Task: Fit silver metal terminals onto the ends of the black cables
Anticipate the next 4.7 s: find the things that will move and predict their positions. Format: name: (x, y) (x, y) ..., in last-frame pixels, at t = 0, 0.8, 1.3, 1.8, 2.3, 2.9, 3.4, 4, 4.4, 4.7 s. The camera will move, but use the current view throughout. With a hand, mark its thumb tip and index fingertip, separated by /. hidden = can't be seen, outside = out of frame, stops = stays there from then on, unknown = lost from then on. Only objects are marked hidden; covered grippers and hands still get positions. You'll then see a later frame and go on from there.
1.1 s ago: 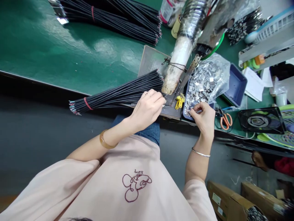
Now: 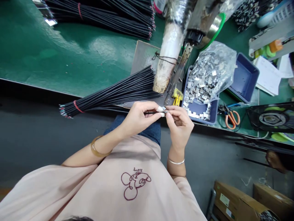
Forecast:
silver metal terminal: (167, 111) (165, 111) (165, 111) (165, 108) (167, 105) (166, 104) (166, 107) (167, 116) (165, 108) (165, 105)
left hand: (163, 114)/(162, 116) (161, 115)/(161, 120) (162, 113)/(161, 115) (162, 110)/(162, 114) (162, 106)/(162, 109) (161, 107)/(163, 110) (161, 109)/(161, 113) (162, 118)/(162, 122) (161, 110)/(160, 114) (161, 107)/(159, 112)
right hand: (167, 113)/(166, 113) (168, 117)/(165, 116) (174, 122)/(169, 118) (166, 118)/(166, 118) (167, 112)/(166, 111) (165, 111)/(166, 110) (166, 112)/(166, 110) (172, 113)/(174, 112) (166, 115)/(166, 115) (166, 112)/(166, 112)

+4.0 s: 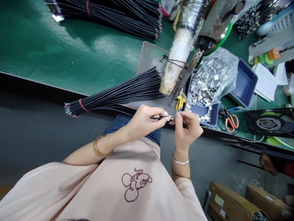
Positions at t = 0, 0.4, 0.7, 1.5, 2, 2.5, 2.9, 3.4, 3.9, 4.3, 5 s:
silver metal terminal: (172, 117) (170, 110) (170, 107) (171, 106) (171, 108) (171, 114) (170, 107) (171, 108) hidden hidden hidden
thin solder wire: hidden hidden hidden (185, 92) (187, 94) (204, 112) (195, 102) (187, 93) (211, 112) hidden hidden
left hand: (167, 119)/(166, 123) (166, 111)/(165, 116) (166, 109)/(164, 113) (168, 109)/(165, 113) (168, 110)/(165, 113) (165, 116)/(162, 120) (167, 109)/(165, 113) (167, 110)/(165, 114) (166, 127)/(166, 128) (159, 98)/(159, 101) (164, 111)/(165, 115)
right hand: (177, 114)/(179, 114) (171, 116)/(171, 116) (171, 114)/(171, 113) (171, 113)/(171, 115) (170, 115)/(172, 117) (214, 138)/(225, 135) (170, 115)/(170, 115) (171, 116)/(171, 116) (227, 128)/(235, 124) (194, 105)/(195, 107) (199, 115)/(201, 120)

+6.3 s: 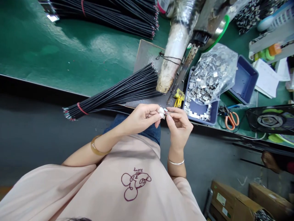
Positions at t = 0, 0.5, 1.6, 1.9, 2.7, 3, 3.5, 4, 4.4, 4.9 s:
silver metal terminal: (166, 110) (168, 112) (166, 108) (169, 106) (169, 105) (168, 105) (169, 105) (169, 108) stops
left hand: (165, 116)/(160, 122) (164, 118)/(161, 121) (164, 110)/(163, 114) (165, 109)/(162, 112) (164, 107)/(160, 111) (163, 105)/(162, 110) (163, 106)/(161, 110) (162, 110)/(160, 114) stops
right hand: (167, 115)/(166, 115) (178, 118)/(175, 117) (166, 118)/(167, 120) (169, 115)/(169, 115) (169, 114)/(170, 115) (169, 112)/(168, 111) (168, 111)/(169, 111) (189, 118)/(192, 116) (174, 116)/(177, 111) (173, 118)/(173, 120)

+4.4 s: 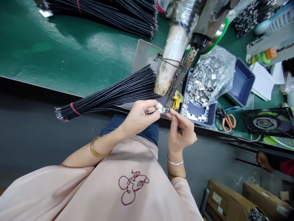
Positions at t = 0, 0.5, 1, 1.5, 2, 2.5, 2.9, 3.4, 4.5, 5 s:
silver metal terminal: (167, 110) (167, 110) (167, 108) (168, 114) (166, 117) (167, 112) (166, 115) (166, 108) (164, 131) hidden
thin solder wire: hidden (181, 91) (180, 91) (180, 93) hidden hidden hidden hidden (206, 114) hidden
left hand: (161, 112)/(158, 116) (161, 111)/(158, 115) (162, 111)/(159, 115) (162, 115)/(161, 118) (162, 119)/(160, 123) (159, 117)/(159, 120) (162, 117)/(161, 120) (163, 110)/(161, 111) (157, 133)/(156, 138) (153, 97)/(154, 100)
right hand: (172, 119)/(175, 114) (172, 121)/(171, 123) (168, 113)/(166, 114) (175, 118)/(176, 117) (169, 117)/(169, 118) (165, 117)/(165, 118) (187, 120)/(186, 118) (167, 114)/(167, 115) (219, 133)/(228, 128) (186, 106)/(187, 108)

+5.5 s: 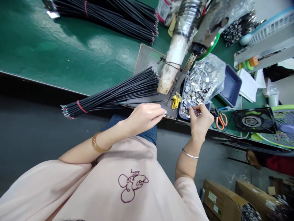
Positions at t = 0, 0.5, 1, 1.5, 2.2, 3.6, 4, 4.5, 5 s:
silver metal terminal: hidden hidden hidden (193, 105) (170, 111) (168, 108) (169, 106) (169, 104) (169, 109)
left hand: (163, 114)/(164, 118) (165, 116)/(165, 117) (165, 114)/(163, 117) (165, 113)/(163, 112) (165, 114)/(163, 115) (164, 110)/(162, 114) (166, 108)/(162, 110) (166, 107)/(163, 110) (165, 111)/(163, 115)
right hand: (191, 107)/(192, 111) (202, 111)/(203, 114) (188, 111)/(189, 114) (194, 106)/(194, 111) (176, 114)/(176, 114) (169, 115)/(169, 115) (168, 114)/(168, 114) (168, 110)/(168, 110) (169, 113)/(170, 113)

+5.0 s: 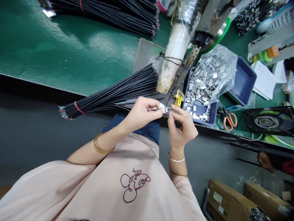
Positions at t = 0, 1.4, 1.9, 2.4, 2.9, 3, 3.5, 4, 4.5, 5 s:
thin solder wire: hidden (180, 92) hidden hidden hidden hidden (182, 92) (206, 109) hidden hidden
left hand: (164, 112)/(163, 116) (163, 113)/(164, 117) (165, 116)/(162, 120) (164, 114)/(160, 119) (164, 107)/(161, 112) (163, 107)/(161, 111) (163, 109)/(159, 113) (159, 124)/(158, 128) (159, 113)/(162, 115) (163, 113)/(160, 116)
right hand: (169, 114)/(170, 114) (174, 112)/(175, 112) (174, 116)/(174, 115) (170, 116)/(170, 116) (169, 112)/(168, 112) (169, 111)/(168, 111) (167, 114)/(167, 116) (193, 115)/(196, 116) (195, 106)/(196, 110) (173, 114)/(171, 115)

